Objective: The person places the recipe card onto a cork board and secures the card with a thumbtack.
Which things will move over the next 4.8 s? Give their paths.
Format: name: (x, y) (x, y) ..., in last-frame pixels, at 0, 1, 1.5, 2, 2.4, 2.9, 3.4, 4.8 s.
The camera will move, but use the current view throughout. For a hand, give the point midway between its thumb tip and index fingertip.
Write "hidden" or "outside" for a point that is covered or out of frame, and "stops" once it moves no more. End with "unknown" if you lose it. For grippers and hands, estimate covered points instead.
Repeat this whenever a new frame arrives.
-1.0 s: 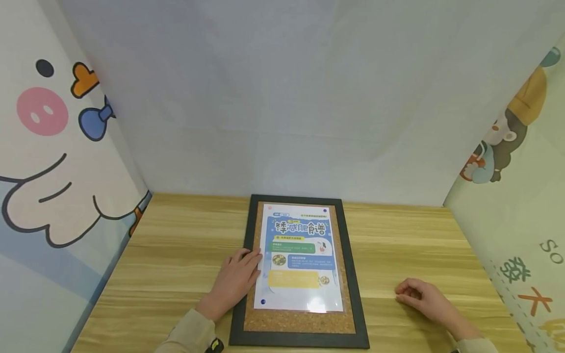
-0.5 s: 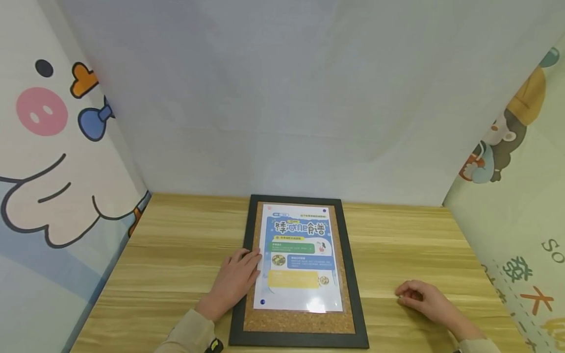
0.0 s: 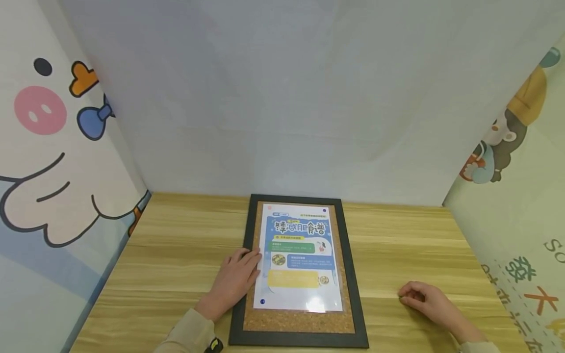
small green thumbtack: hidden hidden (402, 297) (402, 296) (401, 294) (400, 289) (390, 290) (342, 301)
right hand: (390, 290) (389, 289) (393, 288) (392, 289) (390, 287) (388, 283) (380, 283) (336, 294)

